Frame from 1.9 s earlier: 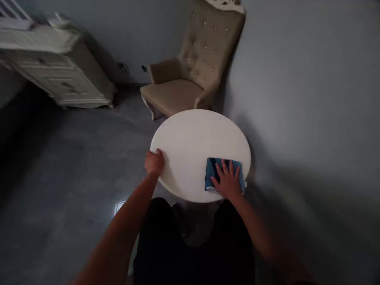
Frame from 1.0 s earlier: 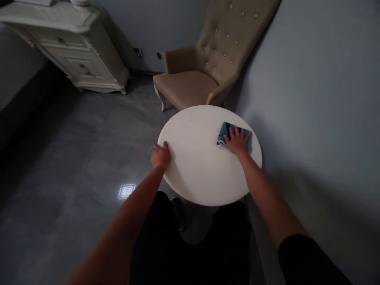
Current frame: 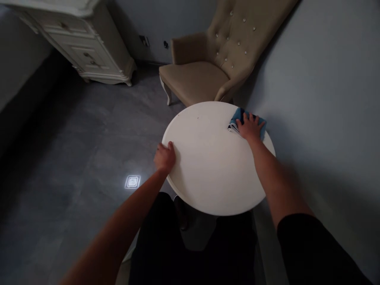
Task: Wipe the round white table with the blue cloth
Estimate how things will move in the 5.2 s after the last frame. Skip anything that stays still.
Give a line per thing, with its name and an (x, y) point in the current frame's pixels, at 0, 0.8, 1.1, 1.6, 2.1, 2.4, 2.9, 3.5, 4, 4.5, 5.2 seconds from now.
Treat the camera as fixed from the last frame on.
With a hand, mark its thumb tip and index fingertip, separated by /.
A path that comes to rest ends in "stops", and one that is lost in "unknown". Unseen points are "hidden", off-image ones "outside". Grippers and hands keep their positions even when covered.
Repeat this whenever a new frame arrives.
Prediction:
folded blue cloth: (247, 125) (221, 202) (229, 173) (237, 115) (223, 165) (211, 201) (228, 118) (216, 139) (200, 185) (215, 115) (195, 161)
left hand: (170, 142)/(165, 147) (169, 144)/(164, 148) (169, 144)/(165, 148) (169, 143)/(165, 147) (169, 144)/(165, 148) (169, 144)/(164, 148) (169, 143)/(164, 147) (169, 144)/(164, 147) (166, 144)/(164, 147) (167, 143)/(165, 149) (153, 152)/(160, 152)
right hand: (237, 119)/(244, 114) (204, 203)/(209, 182) (214, 174)/(220, 159) (226, 110)/(234, 105) (209, 166)/(216, 153) (194, 204)/(197, 183) (217, 113)/(224, 106) (203, 137)/(210, 127) (184, 190)/(186, 170) (204, 111)/(211, 104) (180, 163)/(188, 148)

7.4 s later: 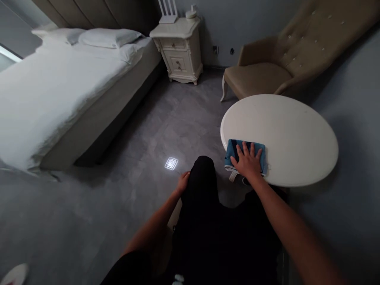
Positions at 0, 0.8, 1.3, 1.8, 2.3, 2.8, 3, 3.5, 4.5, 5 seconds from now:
folded blue cloth: (246, 158) (238, 111) (233, 138) (279, 157) (290, 156) (291, 155) (290, 154) (267, 152) (314, 160) (303, 160)
left hand: (190, 172)/(194, 173) (199, 169)/(197, 161) (202, 169)/(198, 164) (204, 190)/(199, 196) (263, 219)/(257, 217) (257, 214)/(254, 210) (257, 217)/(255, 216) (243, 203)/(243, 204) (269, 206)/(271, 203) (237, 182)/(238, 181)
right hand: (232, 156)/(238, 145) (227, 110)/(234, 105) (223, 142)/(222, 133) (265, 158)/(268, 144) (275, 153)/(282, 141) (277, 150)/(284, 140) (278, 149)/(285, 140) (255, 152)/(257, 140) (298, 153)/(309, 145) (287, 153)/(298, 146)

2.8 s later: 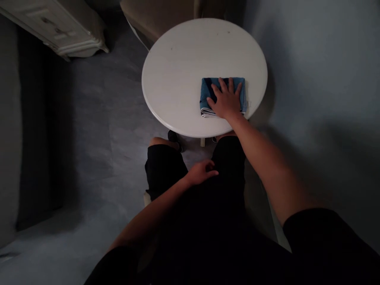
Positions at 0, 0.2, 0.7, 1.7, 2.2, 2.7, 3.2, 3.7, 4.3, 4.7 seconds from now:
folded blue cloth: (223, 97) (223, 96) (200, 106) (244, 92) (234, 97) (189, 120) (248, 92) (243, 40) (169, 32) (146, 86)
left hand: (214, 171)/(212, 168) (216, 172)/(214, 173) (202, 167)/(203, 167) (220, 158)/(222, 154) (186, 153)/(188, 151) (163, 136)/(162, 136) (162, 134)/(159, 137) (151, 134)/(153, 139) (148, 134)/(150, 140) (152, 134)/(152, 139)
right hand: (207, 98)/(212, 83) (208, 97)/(213, 82) (186, 113)/(185, 97) (228, 91)/(237, 77) (216, 97)/(226, 83) (174, 127)/(174, 110) (235, 92)/(242, 79) (234, 33)/(246, 25) (150, 27)/(159, 24) (130, 93)/(129, 81)

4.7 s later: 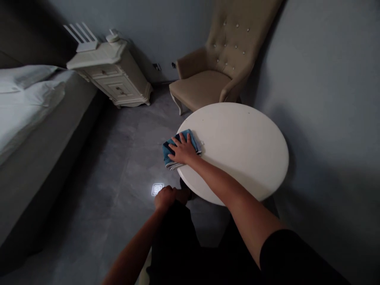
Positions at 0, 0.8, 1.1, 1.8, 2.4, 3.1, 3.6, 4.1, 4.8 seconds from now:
folded blue cloth: (181, 149) (275, 155) (256, 138) (241, 186) (238, 118) (200, 171) (256, 143) (187, 146) (271, 155)
right hand: (168, 155)/(169, 144) (266, 157)/(271, 146) (243, 135)/(251, 127) (227, 189)/(227, 170) (227, 115)/(234, 109) (188, 178)/(186, 162) (244, 141)/(251, 132) (175, 147)/(179, 134) (258, 150)/(268, 142)

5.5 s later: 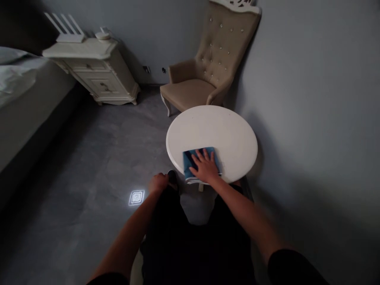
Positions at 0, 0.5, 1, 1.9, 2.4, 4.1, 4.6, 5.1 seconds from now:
folded blue cloth: (201, 165) (232, 169) (192, 173) (243, 124) (248, 136) (238, 141) (236, 167) (233, 126)
left hand: (166, 175)/(165, 179) (166, 175)/(165, 178) (166, 177)/(165, 181) (164, 172)/(162, 178) (167, 168)/(164, 172) (166, 175)/(166, 178) (163, 220)/(163, 197) unknown
right hand: (190, 168)/(193, 155) (221, 167)/(225, 158) (182, 179)/(182, 166) (238, 122)/(242, 116) (242, 134)/(246, 128) (229, 141)/(231, 132) (227, 168)/(224, 153) (223, 122)/(227, 118)

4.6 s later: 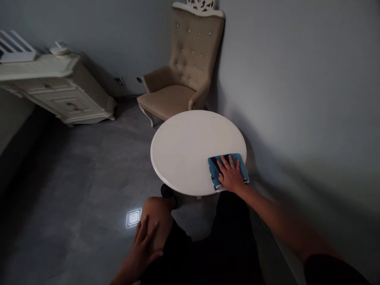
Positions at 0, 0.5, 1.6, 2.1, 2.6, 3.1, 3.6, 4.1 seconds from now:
folded blue cloth: (228, 171) (218, 128) (223, 176) (211, 129) (209, 118) (212, 174) (205, 142) (202, 115)
right hand: (219, 174)/(214, 159) (207, 127)/(211, 121) (213, 177)/(213, 165) (201, 128)/(206, 122) (199, 117)/(204, 112) (200, 177)/(199, 161) (195, 143)/(198, 134) (193, 114)/(198, 109)

